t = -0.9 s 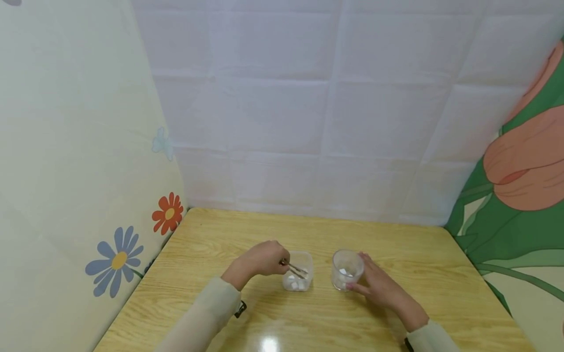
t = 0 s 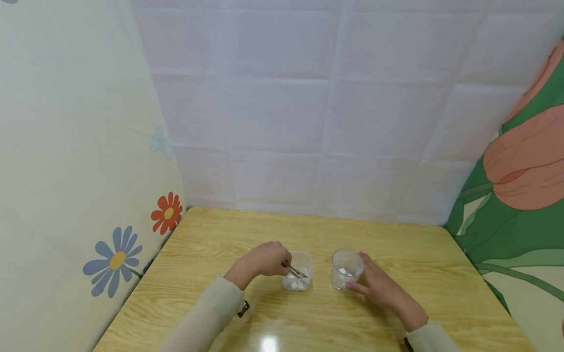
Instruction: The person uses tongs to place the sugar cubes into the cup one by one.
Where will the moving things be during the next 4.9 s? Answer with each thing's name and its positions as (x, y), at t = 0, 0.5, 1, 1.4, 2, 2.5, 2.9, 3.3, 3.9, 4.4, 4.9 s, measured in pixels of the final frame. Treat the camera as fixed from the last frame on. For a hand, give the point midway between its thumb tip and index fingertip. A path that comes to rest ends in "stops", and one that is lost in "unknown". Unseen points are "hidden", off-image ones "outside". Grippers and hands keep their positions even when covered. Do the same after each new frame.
metal tongs: (294, 270) (293, 269) (294, 269) (295, 269) (295, 269) (294, 267) (293, 265) (290, 260) (289, 255) (291, 252) (298, 250)
white sugar cube: (303, 275) (303, 275) (303, 275) (303, 274) (304, 275) (304, 274) (304, 272) (303, 266) (303, 261) (306, 258) (313, 255)
left hand: (287, 273) (288, 273) (287, 272) (288, 272) (288, 272) (288, 270) (288, 268) (282, 263) (282, 260) (286, 257) (293, 254)

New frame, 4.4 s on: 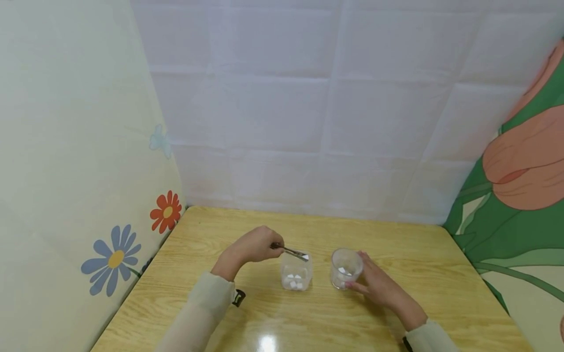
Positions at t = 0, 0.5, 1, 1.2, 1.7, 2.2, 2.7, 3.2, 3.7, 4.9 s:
metal tongs: (291, 251) (298, 249) (306, 247) (310, 246) (319, 249) (326, 251) (331, 255) (335, 258) (337, 260) (340, 263)
white sugar cube: (306, 257) (313, 254) (322, 252) (325, 252) (335, 253) (341, 256) (346, 261) (349, 263) (351, 265) (352, 270)
left hand: (285, 256) (293, 253) (301, 250) (305, 250) (314, 252) (321, 255) (325, 260) (329, 262) (331, 264) (332, 266)

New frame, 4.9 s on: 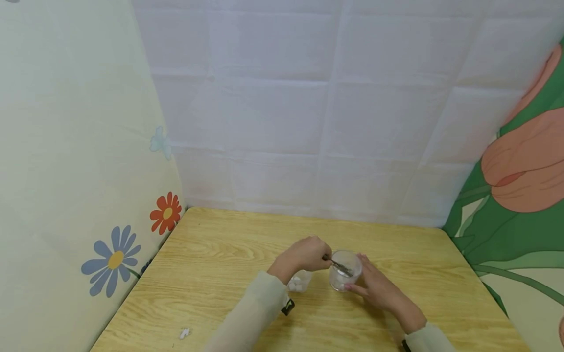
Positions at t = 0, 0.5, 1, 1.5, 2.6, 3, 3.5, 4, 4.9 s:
metal tongs: (338, 265) (339, 264) (335, 260) (324, 253) (292, 251) (285, 257) (286, 263) (287, 267) (289, 271)
left hand: (331, 268) (331, 267) (329, 265) (318, 257) (285, 255) (278, 262) (278, 266) (277, 269) (280, 270)

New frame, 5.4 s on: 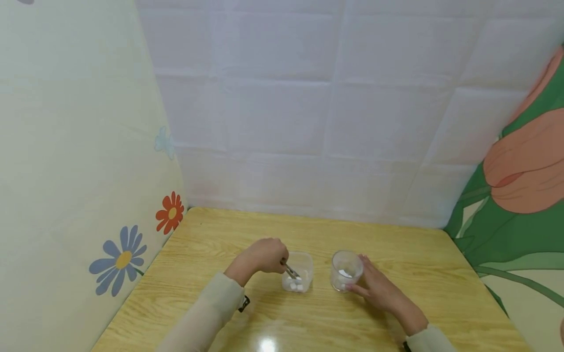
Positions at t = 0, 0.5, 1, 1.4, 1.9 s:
metal tongs: (290, 271) (292, 265) (295, 259) (295, 256) (301, 253)
white sugar cube: (298, 279) (303, 271) (308, 264) (308, 262) (315, 259)
left hand: (281, 269) (284, 266) (288, 262) (289, 259) (295, 256)

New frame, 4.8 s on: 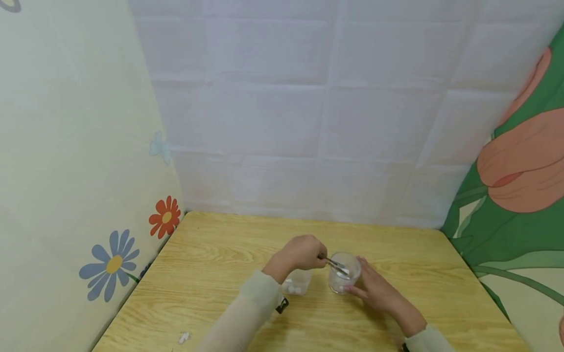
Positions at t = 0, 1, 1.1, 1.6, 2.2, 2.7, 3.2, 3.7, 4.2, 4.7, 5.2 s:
metal tongs: (334, 265) (339, 268) (339, 268) (339, 267) (329, 253) (307, 247) (288, 253) (281, 261) (279, 266) (279, 270) (282, 273)
left hand: (325, 266) (328, 266) (329, 266) (328, 265) (321, 258) (300, 252) (281, 257) (271, 265) (268, 269) (269, 269) (274, 271)

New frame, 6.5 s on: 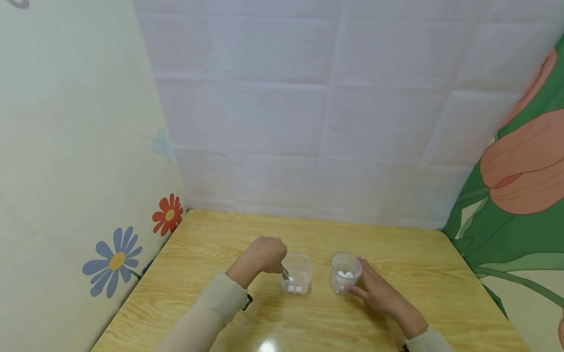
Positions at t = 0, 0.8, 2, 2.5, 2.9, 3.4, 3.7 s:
metal tongs: (285, 273) (284, 273) (284, 257) (286, 253) (292, 250) (298, 248) (303, 247)
white sugar cube: (291, 279) (290, 279) (297, 262) (301, 258) (307, 255) (315, 253) (320, 253)
left hand: (279, 271) (281, 274) (273, 258) (277, 255) (283, 253) (291, 253) (297, 253)

